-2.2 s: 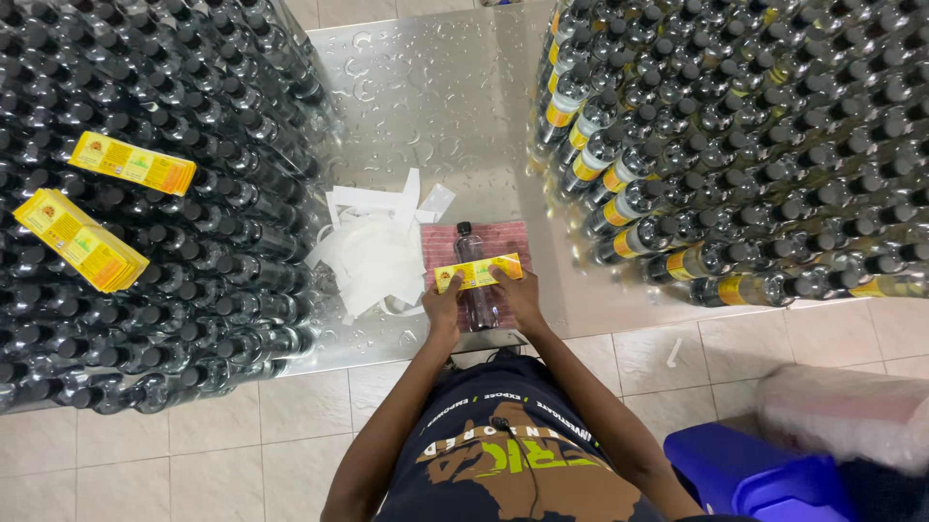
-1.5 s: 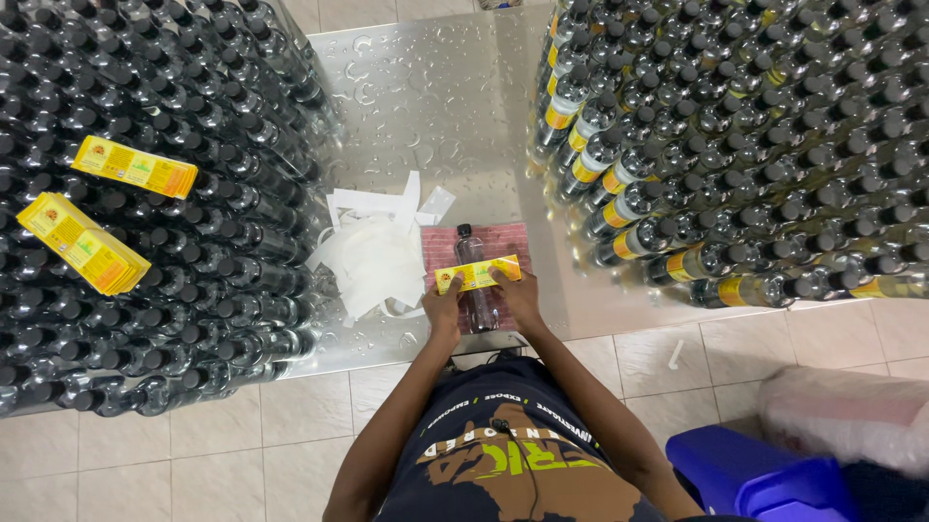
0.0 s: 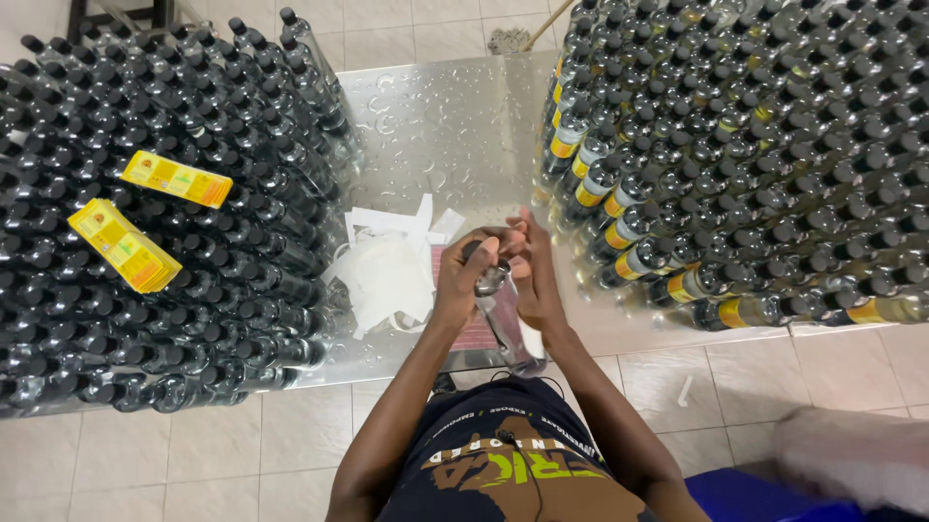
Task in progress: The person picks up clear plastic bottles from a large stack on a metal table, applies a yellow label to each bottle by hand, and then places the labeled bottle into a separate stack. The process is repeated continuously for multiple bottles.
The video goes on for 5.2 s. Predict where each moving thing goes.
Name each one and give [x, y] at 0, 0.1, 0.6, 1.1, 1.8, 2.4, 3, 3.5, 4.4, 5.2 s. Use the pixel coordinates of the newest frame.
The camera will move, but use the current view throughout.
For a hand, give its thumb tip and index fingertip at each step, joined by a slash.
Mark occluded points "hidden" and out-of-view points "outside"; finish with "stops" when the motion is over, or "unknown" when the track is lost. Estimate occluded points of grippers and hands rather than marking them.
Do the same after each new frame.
clear plastic bottle with black cap: [491, 287] [492, 282] [487, 270] [485, 271] [485, 290] [464, 275] [501, 278] [569, 237] hidden hidden
yellow label: [501, 307] [501, 300] [502, 293] [502, 288] [486, 289] [472, 284] [502, 290] [563, 245] hidden hidden
left hand: [497, 237]/[497, 262] [499, 232]/[502, 260] [485, 222]/[490, 242] [465, 212]/[470, 231] [471, 244]/[474, 234] [429, 231]/[449, 239] [490, 255]/[489, 244] [526, 258]/[512, 227] [228, 226]/[206, 208] [249, 207]/[249, 188]
right hand: [521, 267]/[529, 210] [510, 277]/[540, 206] [484, 283]/[527, 217] [487, 314]/[507, 261] [494, 339]/[477, 332] [473, 325]/[499, 279] [527, 273]/[538, 242] [566, 231]/[575, 218] [350, 198]/[352, 154] [391, 180]/[404, 183]

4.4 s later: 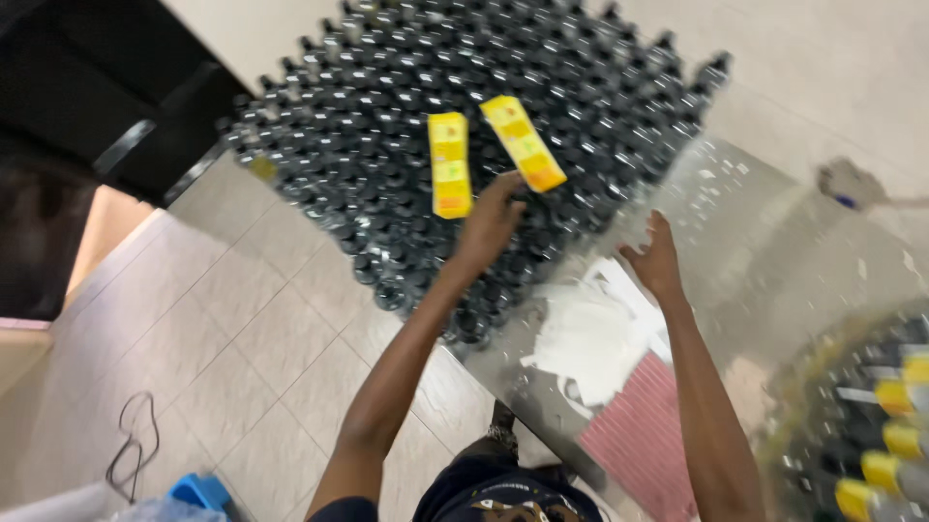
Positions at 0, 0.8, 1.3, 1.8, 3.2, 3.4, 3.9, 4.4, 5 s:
clear plastic bottle with black cap: hidden [700, 270] [669, 428] stops
yellow label: hidden [548, 159] [598, 216] [644, 357] [664, 437] [654, 434] [632, 415] [651, 425] [684, 431]
left hand: [524, 204]/[522, 177] [542, 192]/[556, 178] [588, 222]/[580, 203] [606, 346]/[609, 333] [666, 420]/[668, 404] [654, 417]/[658, 404] [604, 373]/[607, 355] [651, 418]/[646, 381] [655, 415]/[656, 394]
right hand: [619, 246]/[656, 212] [677, 270]/[684, 280] [655, 425]/[664, 447] [647, 418]/[678, 410] [670, 414]/[669, 407] [662, 409]/[666, 402] [687, 444]/[673, 436] [684, 437]/[683, 423] [716, 450]/[708, 435]

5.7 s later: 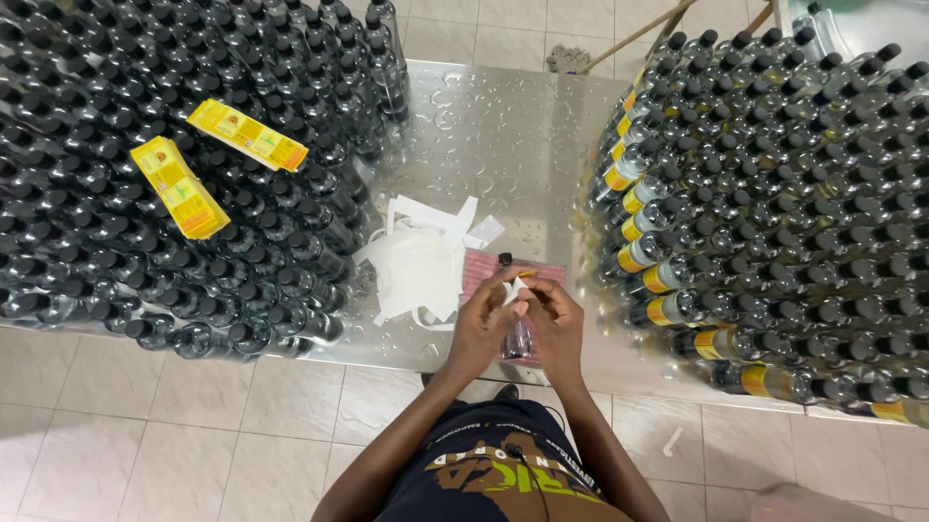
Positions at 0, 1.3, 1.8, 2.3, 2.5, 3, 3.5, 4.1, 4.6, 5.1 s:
yellow label: [517, 286] [512, 338] [476, 324] [459, 312] [461, 314] [481, 313] [523, 279] [573, 271] [530, 272] [522, 304]
white label backing paper: hidden hidden hidden hidden hidden hidden [470, 268] [404, 258] stops
left hand: [519, 308]/[512, 272] [499, 305]/[507, 293] [470, 284]/[477, 288] [453, 272]/[462, 278] [451, 280]/[462, 281] [474, 274]/[480, 273] [448, 259]/[452, 257] [399, 268]/[358, 267] [518, 284]/[517, 267] [518, 314]/[521, 284]
right hand: [525, 291]/[524, 283] [516, 313]/[516, 302] [475, 302]/[476, 292] [458, 288]/[460, 278] [462, 287]/[464, 278] [480, 289]/[482, 279] [550, 295]/[553, 284] [588, 282]/[590, 273] [543, 283]/[542, 267] [533, 300]/[538, 291]

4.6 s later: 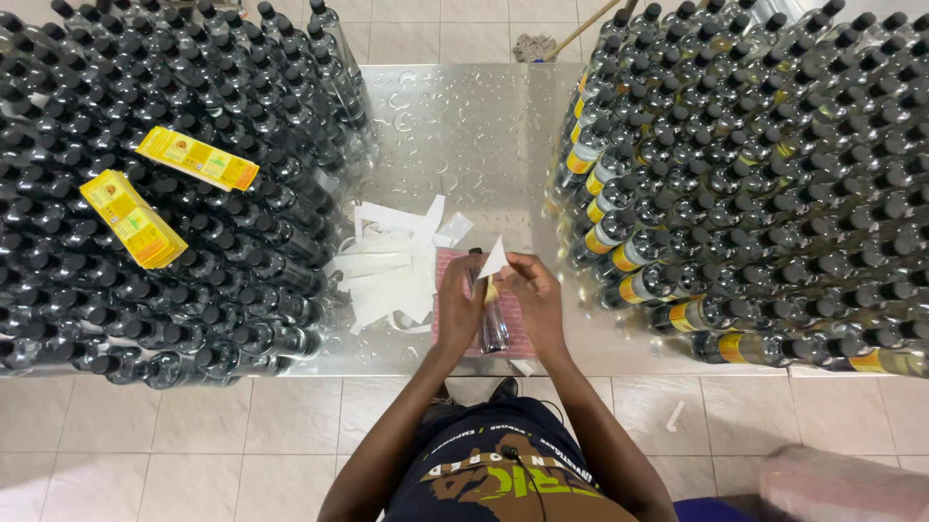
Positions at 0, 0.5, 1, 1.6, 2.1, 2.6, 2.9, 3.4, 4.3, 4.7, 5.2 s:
clear plastic bottle with black cap: [489, 306] [489, 306] [489, 306] [489, 306] [489, 306] [489, 306] [489, 306] [489, 306] [478, 284] [456, 313] [475, 293]
yellow label: [493, 264] [493, 297] [486, 300] [489, 303] [488, 302] [488, 303] [487, 303] [486, 302] [478, 285] [459, 319] [489, 326]
left hand: [486, 278]/[482, 261] [489, 308]/[491, 277] [473, 302]/[468, 310] [478, 304]/[470, 310] [476, 304]/[468, 308] [475, 303]/[466, 308] [476, 303]/[468, 308] [477, 302]/[468, 308] [404, 279]/[424, 271] [420, 234]/[430, 252] [486, 239]/[487, 261]
right hand: [505, 274]/[504, 258] [503, 292]/[508, 283] [505, 295]/[508, 297] [503, 297]/[512, 293] [502, 297]/[511, 292] [501, 296]/[511, 293] [500, 296]/[510, 292] [501, 297]/[509, 294] [493, 337]/[522, 294] [499, 351]/[491, 296] [485, 284]/[528, 219]

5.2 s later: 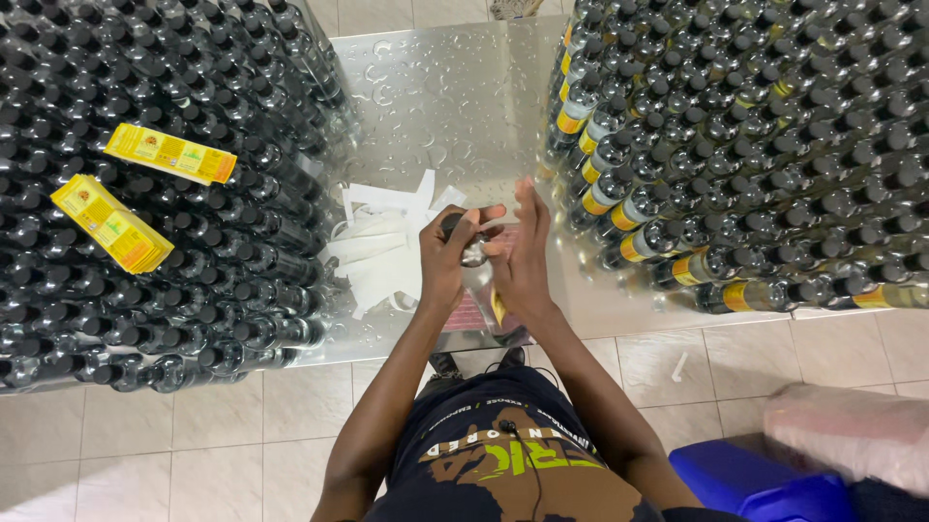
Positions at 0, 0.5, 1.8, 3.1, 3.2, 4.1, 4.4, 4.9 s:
clear plastic bottle with black cap: [478, 265] [471, 251] [490, 261] [597, 287] [607, 289] [655, 277] stops
yellow label: [495, 297] [487, 263] [499, 274] [578, 295] [589, 297] [641, 279] stops
left hand: [485, 208]/[488, 231] [460, 194]/[466, 212] [486, 217]/[498, 225] [604, 314]/[587, 271] [613, 315]/[598, 270] [284, 232]/[280, 219] [235, 189]/[208, 154] [230, 181]/[226, 176]
right hand: [488, 255]/[527, 183] [465, 264]/[514, 198] [494, 315]/[491, 305] [613, 291]/[623, 255] [622, 292]/[625, 269] [673, 241]/[719, 246] [412, 212]/[410, 185] [296, 176]/[291, 144]

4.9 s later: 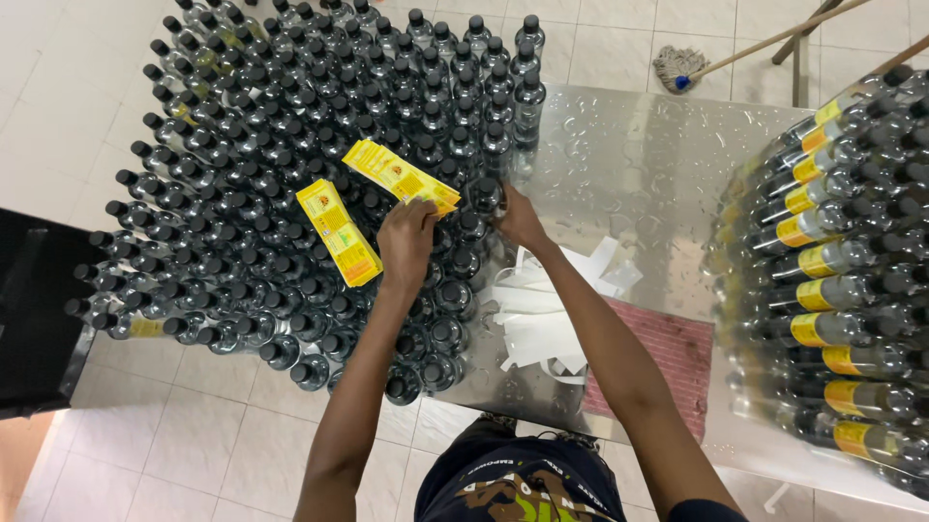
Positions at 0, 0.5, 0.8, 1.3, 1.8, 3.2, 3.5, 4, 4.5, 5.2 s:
clear plastic bottle with black cap: [491, 200] [631, 320] [645, 372] [665, 379] stops
yellow label: [406, 180] [420, 198] [579, 327] [706, 388] [741, 431] [707, 396] [687, 380] [767, 425] [806, 424] [720, 422]
left hand: [435, 214]/[434, 209] [412, 220]/[420, 205] [550, 300]/[547, 299] [671, 377]/[670, 366] [723, 405]/[718, 391] [710, 400]/[715, 393] [675, 364]/[674, 348] [773, 420]/[765, 370] [734, 407]/[742, 386] [696, 401]/[706, 374]
right hand: [483, 217]/[487, 185] [613, 314]/[638, 322] [623, 356]/[648, 371] [703, 404]/[727, 375] [742, 431]/[751, 401] [722, 401]/[724, 393] [727, 422]/[723, 415] [804, 447]/[807, 424] [840, 444]/[827, 433] [732, 403]/[729, 393]

